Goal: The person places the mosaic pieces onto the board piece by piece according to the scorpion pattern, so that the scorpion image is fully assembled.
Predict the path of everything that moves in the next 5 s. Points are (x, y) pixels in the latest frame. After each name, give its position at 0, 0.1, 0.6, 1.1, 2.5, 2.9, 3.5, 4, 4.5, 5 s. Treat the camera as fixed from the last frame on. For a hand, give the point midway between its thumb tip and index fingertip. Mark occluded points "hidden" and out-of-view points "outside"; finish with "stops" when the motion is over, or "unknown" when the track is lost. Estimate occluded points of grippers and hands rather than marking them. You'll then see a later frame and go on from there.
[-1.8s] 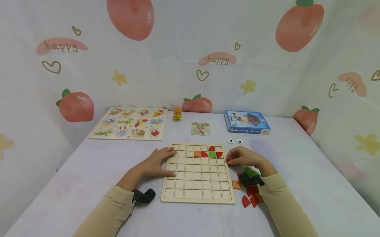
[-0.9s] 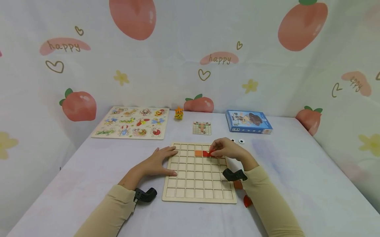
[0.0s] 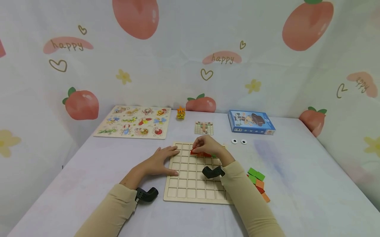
green square mosaic piece: (260, 176) (260, 176) (260, 176) (260, 176) (260, 176) (260, 176) (260, 176) (260, 176) (262, 178) (267, 182)
right hand: (191, 151) (190, 151) (189, 153) (190, 153) (199, 154) (213, 156) (235, 161) (247, 168) (257, 175) (267, 183)

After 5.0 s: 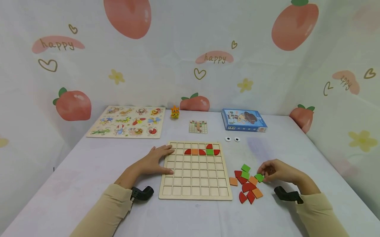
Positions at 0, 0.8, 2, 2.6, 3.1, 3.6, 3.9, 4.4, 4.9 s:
green square mosaic piece: (259, 177) (260, 178) (247, 164) (225, 155) (210, 146) (193, 139) (184, 139) (179, 145) (180, 150)
right hand: (259, 179) (261, 179) (246, 163) (224, 154) (208, 145) (192, 138) (182, 138) (177, 143) (178, 149)

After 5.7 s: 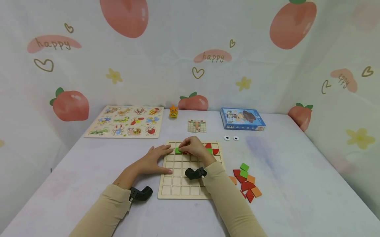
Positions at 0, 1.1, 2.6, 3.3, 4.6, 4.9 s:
right hand: (176, 149) (192, 145) (235, 169) (239, 191) (240, 198) (241, 199)

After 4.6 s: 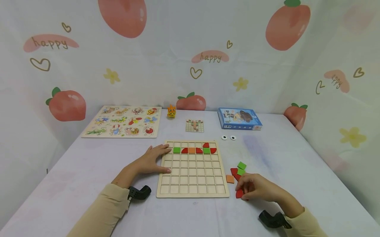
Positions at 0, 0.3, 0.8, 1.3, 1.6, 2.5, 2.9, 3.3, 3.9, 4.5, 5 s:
red quarter-circle mosaic piece: (239, 194) (240, 194) (237, 191) (234, 185) (227, 177) (199, 155) (190, 147) (181, 142) (178, 142) (177, 144) (176, 145)
right hand: (238, 196) (238, 197) (236, 194) (230, 187) (223, 179) (194, 155) (186, 146) (177, 140) (175, 141) (174, 144) (173, 143)

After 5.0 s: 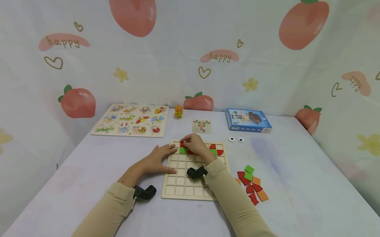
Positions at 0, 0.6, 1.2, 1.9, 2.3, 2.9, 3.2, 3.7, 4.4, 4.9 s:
red quarter-circle mosaic piece: (240, 174) (240, 174) (240, 174) (240, 174) (240, 174) (240, 174) (240, 175) (241, 177) (232, 157) (215, 142)
right hand: (179, 143) (182, 141) (199, 139) (226, 149) (234, 160) (238, 175) (239, 177) (240, 178) (229, 159) (213, 142)

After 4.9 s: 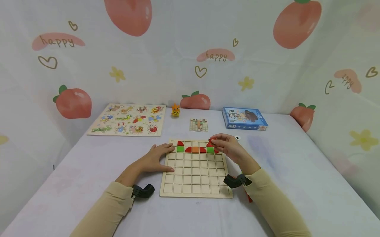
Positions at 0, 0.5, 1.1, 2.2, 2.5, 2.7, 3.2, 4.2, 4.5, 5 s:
red quarter-circle mosaic piece: (212, 140) (187, 138) (173, 144) (173, 149) stops
right hand: (210, 140) (185, 138) (171, 143) (170, 148) (170, 149) (170, 149) (170, 149) (199, 142) (212, 147) (230, 159)

